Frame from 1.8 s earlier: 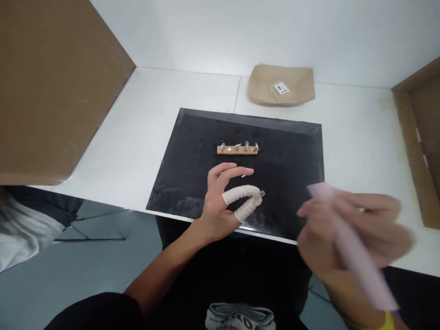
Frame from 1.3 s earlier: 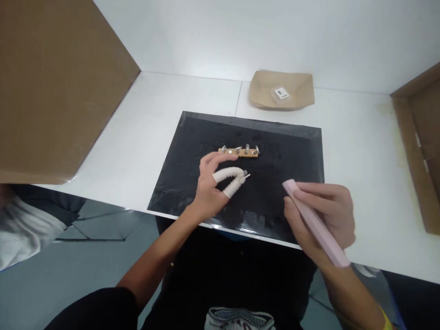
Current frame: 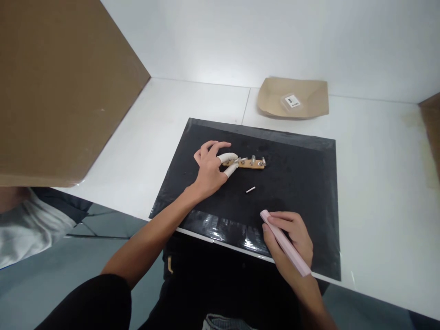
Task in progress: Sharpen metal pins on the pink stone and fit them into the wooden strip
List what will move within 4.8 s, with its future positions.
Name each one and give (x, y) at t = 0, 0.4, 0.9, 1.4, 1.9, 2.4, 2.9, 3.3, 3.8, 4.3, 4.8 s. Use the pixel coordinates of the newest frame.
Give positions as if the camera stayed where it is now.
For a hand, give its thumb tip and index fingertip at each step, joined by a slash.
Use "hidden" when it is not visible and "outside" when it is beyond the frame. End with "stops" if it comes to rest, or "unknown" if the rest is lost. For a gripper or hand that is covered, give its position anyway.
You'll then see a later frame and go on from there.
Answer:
left hand: (234, 163)/(236, 158) (233, 162)/(235, 158) (235, 162)/(235, 153) (239, 165)/(246, 156) (241, 161)/(241, 160) (242, 159)/(244, 161) (243, 158)/(244, 162) (246, 159)/(246, 163) (230, 183)/(228, 189) stops

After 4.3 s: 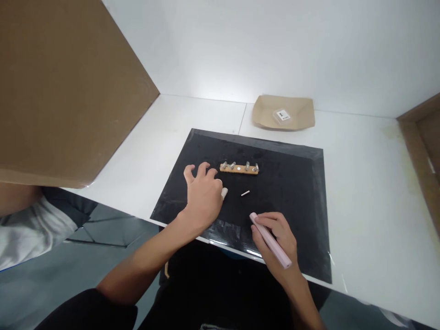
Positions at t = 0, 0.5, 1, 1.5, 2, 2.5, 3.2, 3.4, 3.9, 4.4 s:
pink sharpening stone: (270, 240) (270, 240) (270, 240) (294, 234) (316, 211) (303, 203) (324, 218) (313, 219) (312, 225) (309, 225)
left hand: (224, 185)/(222, 192) (226, 186)/(225, 191) (225, 196)/(223, 187) (225, 229)/(238, 180) (208, 232)/(251, 190) (283, 315)/(274, 215) (222, 194)/(221, 181) (225, 189)/(223, 182) (225, 192)/(226, 188) (225, 192)/(228, 189)
right hand: (256, 226)/(254, 222) (256, 226)/(253, 222) (255, 226)/(253, 221) (272, 214)/(275, 212) (290, 188)/(294, 187) (282, 185)/(286, 184) (301, 195)/(307, 197) (294, 198)/(298, 198) (293, 204)/(298, 205) (290, 206)/(295, 206)

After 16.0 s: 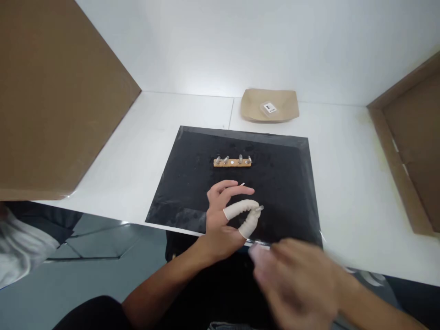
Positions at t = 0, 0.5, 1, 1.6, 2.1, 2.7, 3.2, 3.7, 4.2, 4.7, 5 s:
pink sharpening stone: hidden hidden (321, 219) (290, 218) (288, 218) (285, 217) (283, 216) (277, 218) (253, 189) (245, 180) (250, 191)
small metal peg with gray tip: (260, 208) (254, 197) (237, 173) (237, 173) (241, 181) (234, 181) (230, 179) (229, 184) (229, 184) (230, 187) (230, 190)
thin silver metal pin: (241, 184) (241, 184) (241, 184) (241, 184) (241, 184) (241, 184) (235, 178) (228, 174) (226, 175) (220, 184) (220, 184)
left hand: (255, 208)/(259, 209) (249, 198)/(253, 199) (234, 175)/(235, 171) (236, 176)/(234, 170) (239, 182)/(239, 182) (228, 184)/(232, 177) (223, 184)/(230, 183) (221, 187)/(228, 186) (226, 189)/(228, 187) (228, 196)/(231, 194) (214, 190)/(217, 184)

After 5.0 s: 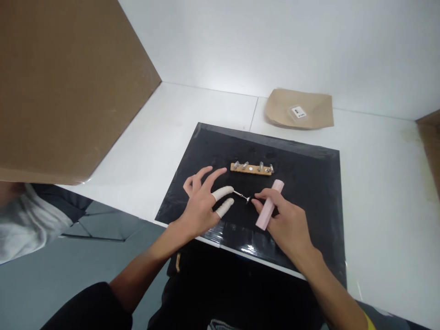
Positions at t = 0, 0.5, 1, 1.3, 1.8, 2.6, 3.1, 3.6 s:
pink sharpening stone: (269, 204) (255, 203) (251, 201) (241, 193) (251, 189) (334, 219) (330, 220) (344, 242)
small metal peg with gray tip: (247, 200) (246, 198) hidden hidden hidden (286, 208) (283, 209) (281, 210)
thin silver metal pin: (239, 193) (239, 193) (239, 193) (234, 191) (240, 192) (302, 201) (298, 203) (312, 204)
left hand: (229, 197)/(233, 191) (222, 192)/(227, 184) (223, 191)/(228, 185) (218, 190)/(223, 182) (215, 201)/(220, 191) (279, 213)/(277, 212) (274, 208)/(277, 211) (278, 205)/(283, 208)
right hand: (255, 199)/(257, 196) (243, 201)/(245, 194) (244, 198)/(241, 193) (245, 197)/(234, 191) (244, 197)/(244, 189) (302, 199)/(308, 205) (300, 201)/(305, 206) (308, 204)/(324, 219)

